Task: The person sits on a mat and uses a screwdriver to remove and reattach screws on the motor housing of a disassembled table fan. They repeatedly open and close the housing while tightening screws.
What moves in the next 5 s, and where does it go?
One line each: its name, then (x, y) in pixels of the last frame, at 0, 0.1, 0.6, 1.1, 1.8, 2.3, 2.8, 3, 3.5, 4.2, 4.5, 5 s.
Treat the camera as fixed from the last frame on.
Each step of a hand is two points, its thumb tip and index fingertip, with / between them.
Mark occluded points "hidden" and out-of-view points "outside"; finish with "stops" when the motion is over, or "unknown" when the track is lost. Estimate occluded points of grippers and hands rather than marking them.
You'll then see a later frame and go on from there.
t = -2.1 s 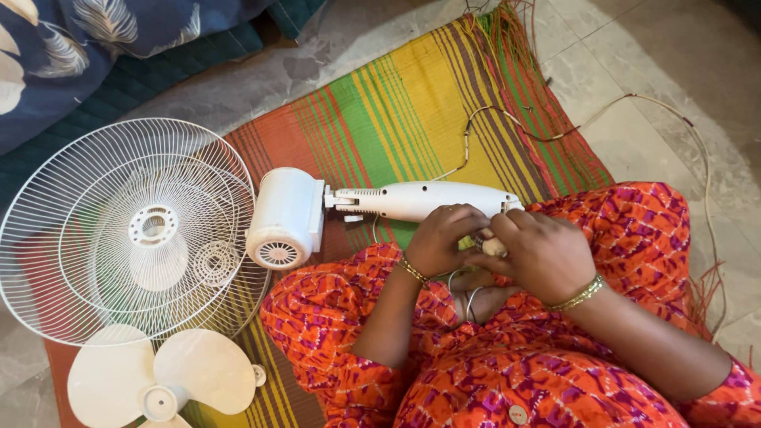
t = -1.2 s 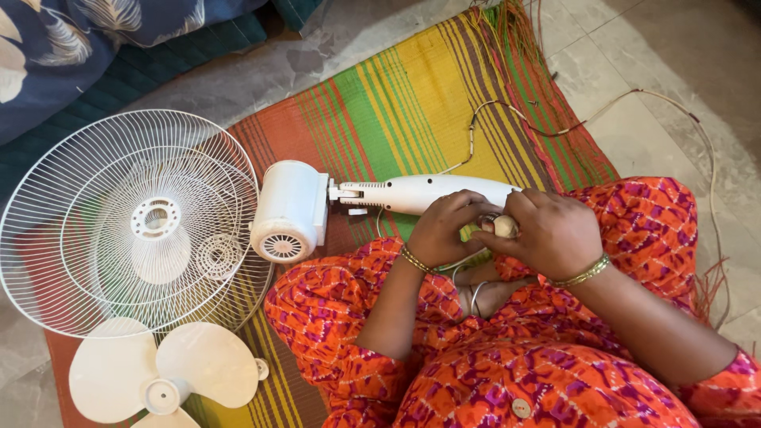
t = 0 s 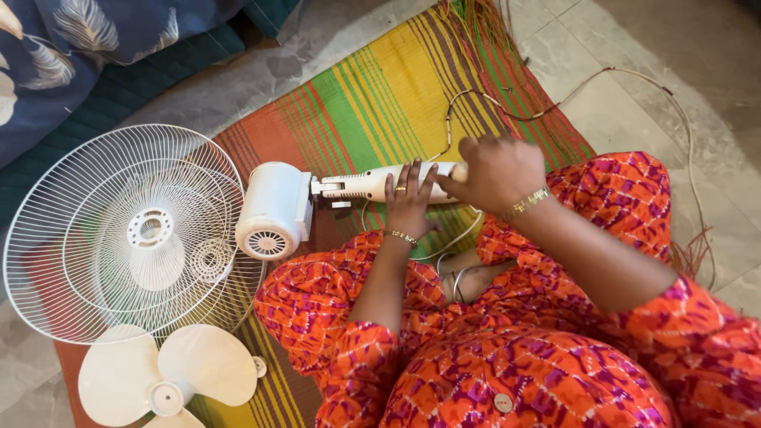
white fan motor and stand housing: (369, 185) (370, 184) (375, 177) stops
red and black screwdriver with white cap: (457, 176) (456, 174) (473, 160) (467, 142) (463, 141) (482, 152) (491, 151) (490, 169) (487, 179) (478, 160) (474, 168) (470, 179)
left hand: (440, 225)/(434, 165) (436, 216)/(434, 162) (442, 193)/(440, 151) (445, 192)/(445, 146) (443, 191)/(445, 145) (441, 190)/(443, 152) (445, 194)/(446, 146) (446, 194)/(448, 146) (446, 195)/(448, 148) (445, 191)/(443, 149) (463, 194)/(459, 155) (466, 185)/(460, 149)
right hand: (437, 181)/(474, 164) (435, 164)/(475, 147) (497, 178)/(503, 172) (481, 188)/(477, 190) (479, 185)/(488, 180) (466, 146)/(503, 123) (493, 171)/(515, 131) (491, 176)/(484, 160) (499, 182)/(481, 180) (473, 180)/(490, 153) (493, 193)/(477, 195) (519, 154)/(522, 143)

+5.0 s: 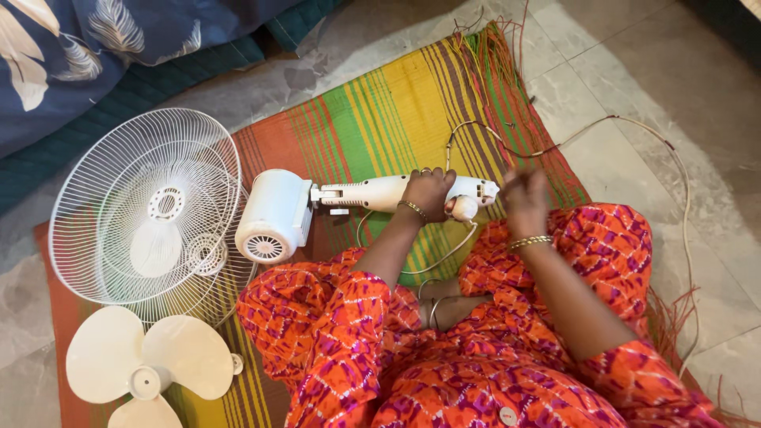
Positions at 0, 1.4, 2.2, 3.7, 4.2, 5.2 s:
red and black screwdriver with white cap: (455, 207) (448, 187) (448, 217) (420, 229) (424, 240) (435, 237)
left hand: (451, 212)/(449, 177) (439, 216)/(436, 184) (442, 215)/(440, 179) (438, 227)/(439, 215) (407, 211)/(410, 175) (419, 214)/(414, 176)
right hand: (501, 188)/(506, 178) (465, 229)/(469, 218) (460, 229)/(479, 190) (433, 265)/(428, 241) (432, 286)/(401, 263) (437, 269)/(446, 248)

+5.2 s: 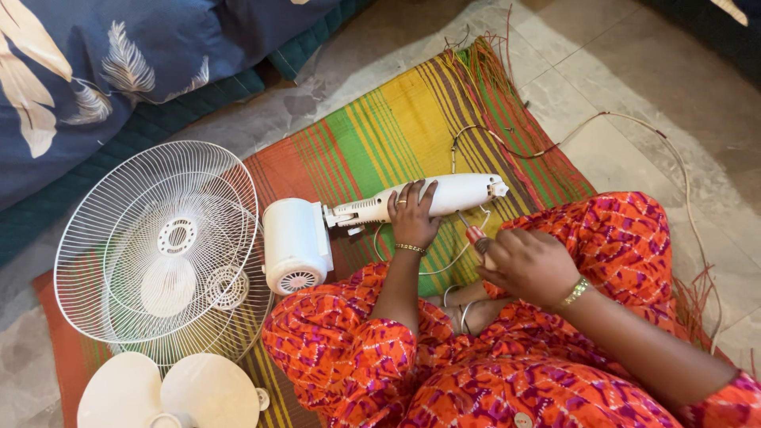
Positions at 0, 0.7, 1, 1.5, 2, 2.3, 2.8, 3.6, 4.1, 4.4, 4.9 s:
white fan motor and stand housing: (379, 208) (380, 207) (379, 207) (378, 209) (387, 207) (387, 210) (391, 212) stops
red and black screwdriver with white cap: (476, 237) (476, 240) (480, 247) (513, 261) (509, 144) (490, 172) stops
left hand: (441, 220)/(434, 184) (441, 220)/(434, 182) (441, 220)/(435, 183) (442, 220)/(433, 182) (403, 235)/(376, 195) (392, 225)/(380, 198) (390, 216)/(385, 199) (385, 227)/(382, 204) (385, 227)/(386, 206) (387, 227)/(387, 208) (394, 228)/(388, 205)
right hand: (482, 267)/(488, 247) (486, 281)/(477, 252) (482, 287)/(488, 260) (533, 260)/(539, 253) (549, 142)/(550, 145) (519, 164)/(521, 164) (526, 139)/(523, 133) (542, 149)/(540, 149) (557, 120)/(560, 121) (489, 153)/(483, 161) (401, 235)/(401, 229)

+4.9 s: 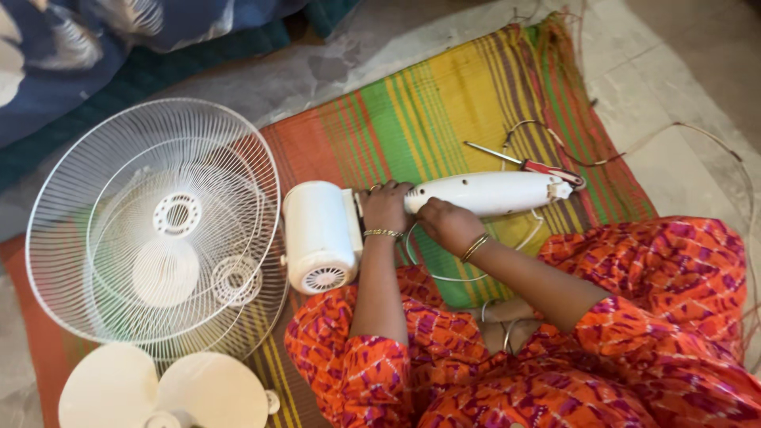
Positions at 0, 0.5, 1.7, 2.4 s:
left hand: (415, 215)/(411, 188) (414, 213)/(411, 188) (416, 213)/(409, 194) (410, 207)/(396, 177)
right hand: (424, 224)/(424, 218) (431, 220)/(427, 216) (615, 161)/(620, 150) (537, 193)/(540, 185)

